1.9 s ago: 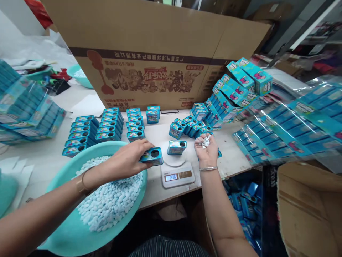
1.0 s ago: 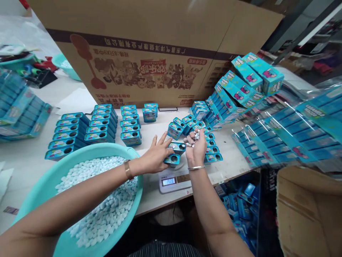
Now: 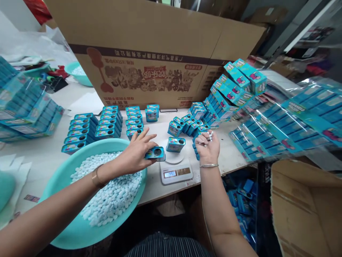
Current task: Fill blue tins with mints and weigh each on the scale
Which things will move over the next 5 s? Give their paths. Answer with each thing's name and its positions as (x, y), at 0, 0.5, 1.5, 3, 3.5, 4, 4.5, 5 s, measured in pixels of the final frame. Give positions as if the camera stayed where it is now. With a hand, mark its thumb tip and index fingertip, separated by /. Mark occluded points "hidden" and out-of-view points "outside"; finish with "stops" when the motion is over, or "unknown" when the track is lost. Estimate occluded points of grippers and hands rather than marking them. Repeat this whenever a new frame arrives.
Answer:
handful of white mints: (208, 137) (193, 132) (221, 141) (221, 147) (219, 146) (219, 148) (201, 136) (200, 134)
blue mint tin: (176, 144) (176, 144) (176, 144) hidden (178, 123) (173, 130) stops
blue mint tin: (155, 153) (171, 158) (159, 158) hidden (172, 135) (173, 146) (178, 145) (175, 146)
left hand: (156, 160)/(158, 151) (167, 164)/(173, 155) (158, 164)/(161, 154) unknown
right hand: (212, 130)/(211, 135) (202, 122)/(195, 128) (224, 134)/(223, 140) (224, 140)/(222, 145) (221, 139)/(220, 143) (222, 140)/(221, 145) (204, 130)/(203, 133) (203, 127)/(201, 131)

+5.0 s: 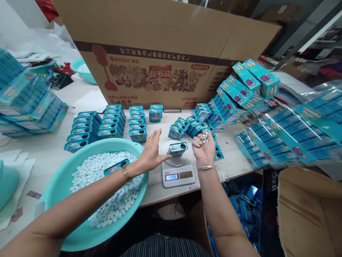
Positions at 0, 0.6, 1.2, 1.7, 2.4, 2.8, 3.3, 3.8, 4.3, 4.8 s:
handful of white mints: (205, 137) (194, 138) (195, 135) (210, 136) (212, 142) (211, 144) (213, 154) (221, 157) (215, 153) (221, 155)
blue mint tin: (177, 149) (180, 147) (181, 146) (178, 149) (179, 150) (182, 148) (180, 151) (181, 149) (179, 131) (176, 128)
blue mint tin: (157, 108) (157, 108) (157, 108) (157, 108) (157, 108) (157, 108) (157, 108) (157, 108) (157, 108) (165, 118)
blue mint tin: (155, 115) (155, 115) (155, 115) (155, 115) (155, 115) (155, 115) (155, 115) (155, 115) (155, 115) (162, 125)
left hand: (171, 156)/(162, 129) (182, 155)/(182, 138) (183, 152)/(183, 144) (179, 151)/(176, 136) (178, 148)/(179, 146) (184, 148)/(183, 149) (193, 136)/(191, 123) (177, 154)/(180, 146) (171, 131)/(177, 130) (161, 122)/(167, 101)
right hand: (208, 130)/(206, 135) (200, 127)/(198, 133) (199, 128)/(196, 134) (212, 130)/(212, 135) (215, 133)/(213, 139) (213, 136)/(211, 142) (213, 147)/(215, 150) (222, 150)/(223, 154) (215, 147)/(216, 150) (219, 150)/(221, 152)

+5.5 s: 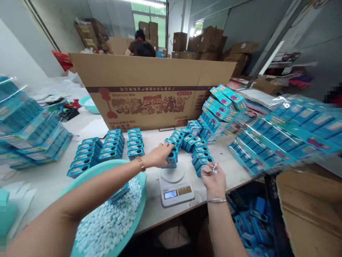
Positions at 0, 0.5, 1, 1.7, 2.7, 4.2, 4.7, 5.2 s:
handful of white mints: (214, 168) (208, 168) (197, 155) (198, 154) (196, 164) (198, 165) (213, 167) (220, 169)
blue mint tin: (173, 152) (174, 163) (174, 163) (174, 163) (186, 153) (179, 156) (172, 163) (172, 163)
blue mint tin: (170, 160) (163, 171) (151, 173) (156, 161) (149, 156) stops
left hand: (169, 163)/(172, 149) (161, 176)/(169, 161) (150, 178)/(154, 168) (153, 165)/(156, 160) (179, 158)/(183, 155) (177, 161)/(178, 155) (178, 163)/(162, 134) (179, 162)/(163, 133)
right hand: (213, 162)/(215, 166) (210, 162)/(210, 163) (197, 149)/(197, 151) (198, 149)/(198, 150) (198, 158)/(198, 160) (200, 159)/(201, 160) (213, 162)/(215, 163) (219, 163)/(222, 165)

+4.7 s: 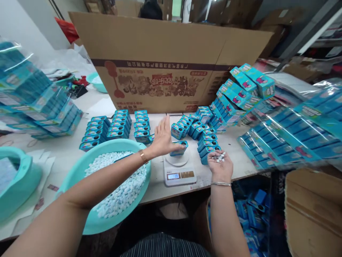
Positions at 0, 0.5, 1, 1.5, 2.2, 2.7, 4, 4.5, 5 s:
handful of white mints: (220, 157) (227, 159) (213, 156) (201, 153) (224, 159) (224, 161) (204, 140) (192, 134) (213, 139)
blue mint tin: (179, 148) (179, 148) (180, 147) (195, 150) (198, 136) (190, 136) stops
blue mint tin: (152, 138) (152, 138) (152, 138) (152, 138) (152, 138) (158, 139) (179, 148) (183, 145) (177, 150)
left hand: (184, 149)/(170, 118) (185, 148)/(171, 116) (179, 155)/(178, 142) (187, 151)/(196, 148) (197, 140)/(196, 133) (160, 142)/(159, 135) (182, 155)/(177, 134) (185, 150)/(186, 143) (177, 146)/(172, 130)
right hand: (220, 152)/(223, 153) (228, 153)/(231, 156) (217, 150)/(217, 151) (203, 146)/(204, 147) (223, 152)/(226, 157) (225, 155)/(228, 159) (205, 130)/(205, 136) (197, 126)/(193, 131) (211, 132)/(214, 137)

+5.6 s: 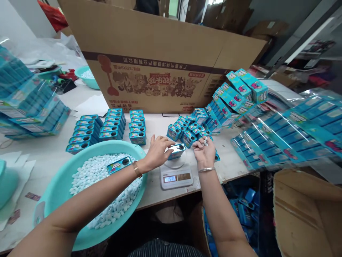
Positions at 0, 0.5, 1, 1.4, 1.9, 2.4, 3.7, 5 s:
handful of white mints: (205, 142) (187, 140) (198, 143) (206, 145) (192, 142) (201, 142) (227, 149) hidden
blue mint tin: (175, 151) (179, 149) (179, 150) (175, 151) (177, 150) (175, 152) (175, 152) (190, 154)
left hand: (172, 149)/(176, 146) (175, 148)/(179, 146) (176, 148)/(176, 150) (176, 137)/(179, 136) (178, 154)/(178, 144) (170, 149)/(170, 137) (169, 148)/(167, 131) (186, 157)/(191, 154)
right hand: (206, 134)/(206, 139) (189, 130)/(187, 137) (188, 134)/(185, 140) (207, 138)/(207, 142) (195, 135)/(193, 139) (204, 136)/(203, 138) (226, 141)/(229, 146) unknown

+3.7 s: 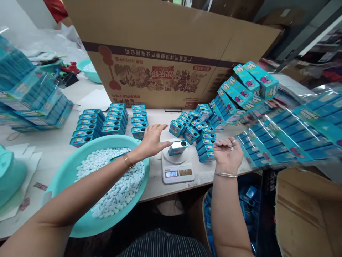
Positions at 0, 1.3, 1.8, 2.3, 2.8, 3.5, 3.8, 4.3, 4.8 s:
handful of white mints: (231, 146) hidden (200, 150) (219, 151) (213, 143) (198, 133) (199, 132) (227, 148) (208, 140)
blue mint tin: (178, 148) (193, 150) (187, 143) (180, 146) (180, 147) (184, 144) (183, 145) (180, 146) (182, 144)
left hand: (171, 143)/(169, 127) (188, 152)/(193, 150) (183, 149)/(184, 140) (181, 154)/(174, 125) (172, 151)/(167, 129) (187, 150)/(187, 141) (186, 150)/(184, 136) (176, 149)/(173, 131) (183, 151)/(182, 136)

